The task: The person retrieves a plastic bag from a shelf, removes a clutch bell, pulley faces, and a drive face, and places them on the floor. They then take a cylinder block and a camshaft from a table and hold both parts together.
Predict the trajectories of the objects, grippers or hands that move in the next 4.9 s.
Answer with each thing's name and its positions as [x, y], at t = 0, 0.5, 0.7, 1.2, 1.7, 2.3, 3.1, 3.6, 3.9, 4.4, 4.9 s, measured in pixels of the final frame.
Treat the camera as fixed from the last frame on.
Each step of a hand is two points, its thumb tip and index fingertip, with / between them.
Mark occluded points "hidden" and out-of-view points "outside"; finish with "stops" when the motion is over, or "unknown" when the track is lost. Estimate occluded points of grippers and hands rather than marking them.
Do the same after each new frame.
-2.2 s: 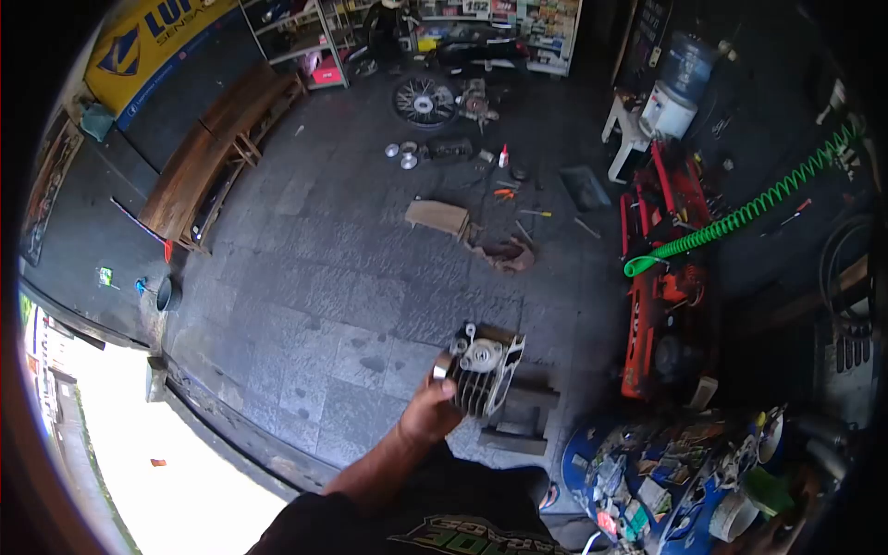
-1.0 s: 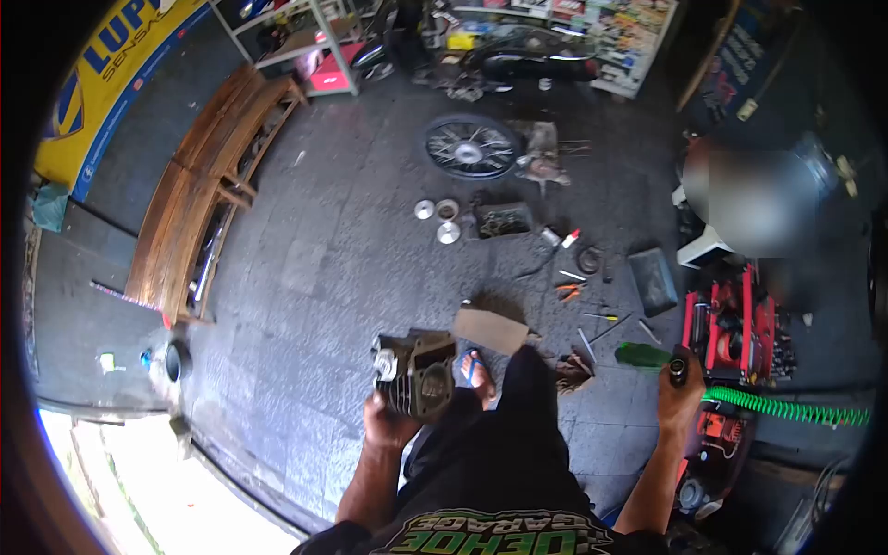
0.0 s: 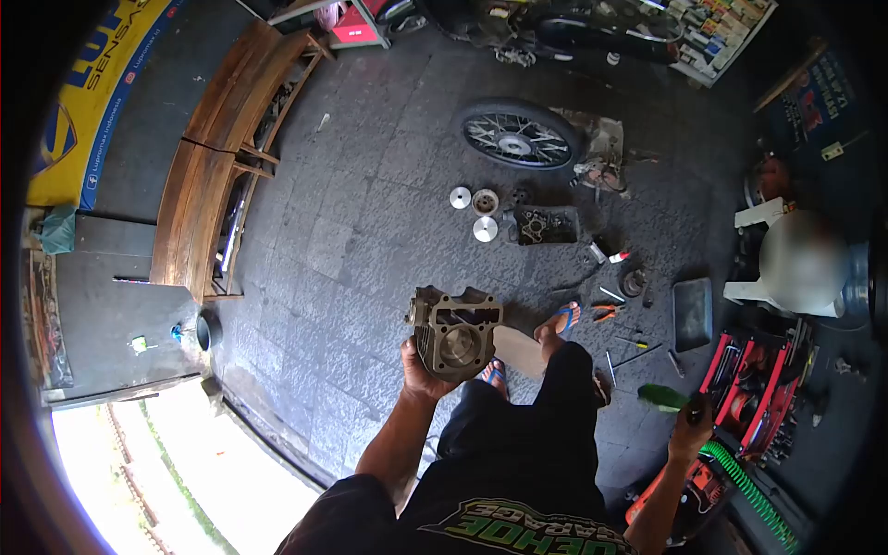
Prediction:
finned metal cylinder block: [452, 332] [475, 285] [480, 264] [491, 247] [477, 260] [473, 264] [474, 265] [459, 276] [450, 281] [445, 274] [451, 267]
steel camshaft: [695, 408] [704, 355] [691, 360] [633, 306] [634, 280] [609, 273] [571, 261] [523, 254] [505, 252] [466, 243] [463, 227]
green plastic bottle: [663, 398] [672, 353] [664, 347] [617, 298] [617, 276] stops
small metal piston: [461, 345] [481, 295] [488, 275] [493, 259] [480, 267] [476, 270] [476, 269] [463, 280] [453, 284] [448, 278] [455, 270]
left hand: [409, 336]/[459, 308] [432, 289]/[474, 270] [445, 263]/[481, 251] [471, 236]/[486, 237] [458, 259]/[474, 249] [450, 270]/[467, 254] [453, 270]/[472, 256] [440, 282]/[458, 268] [433, 287]/[449, 273] [429, 280]/[444, 268] [436, 273]/[450, 261]
right hand: [689, 403]/[700, 390] [697, 352]/[704, 341] [682, 353]/[691, 347] [627, 301]/[635, 299] [629, 275]/[635, 272] [562, 307]/[565, 304] [573, 263]/[569, 256] [526, 256]/[519, 248] [508, 250]/[499, 248] [469, 244]/[470, 241] [468, 237]/[469, 232]

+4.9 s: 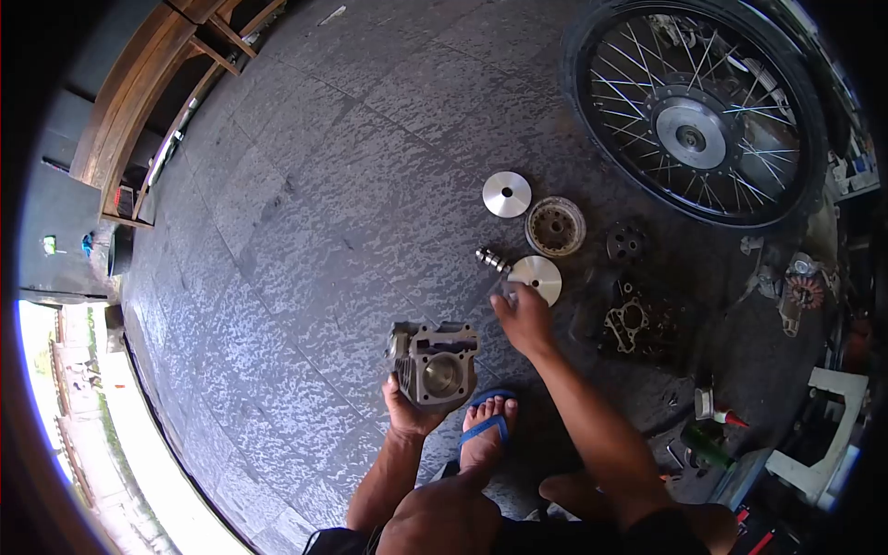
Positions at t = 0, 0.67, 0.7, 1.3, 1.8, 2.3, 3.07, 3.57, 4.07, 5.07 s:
finned metal cylinder block: [434, 365] [520, 403] [525, 412] [589, 448] [559, 452] [546, 447] [578, 449] [606, 426] [652, 463] [723, 531]
small metal piston: [441, 376] hidden hidden hidden hidden hidden [481, 400] [474, 399] [451, 304] [485, 375]
left hand: [390, 373]/[436, 343] [511, 448]/[483, 374] [518, 454]/[491, 380] [566, 501]/[567, 466] [484, 434]/[561, 387] [453, 425]/[548, 388] [468, 375]/[501, 369] [458, 364]/[487, 371] [481, 299]/[471, 297] [608, 351]/[600, 318]
right hand: [499, 295]/[505, 283] [580, 393]/[528, 378] [588, 395]/[537, 379] [641, 429]/[611, 408] [609, 476]/[615, 423] [565, 455]/[615, 425] [591, 451]/[624, 424] [611, 431]/[626, 407] [653, 476]/[660, 455] [721, 534]/[727, 513]

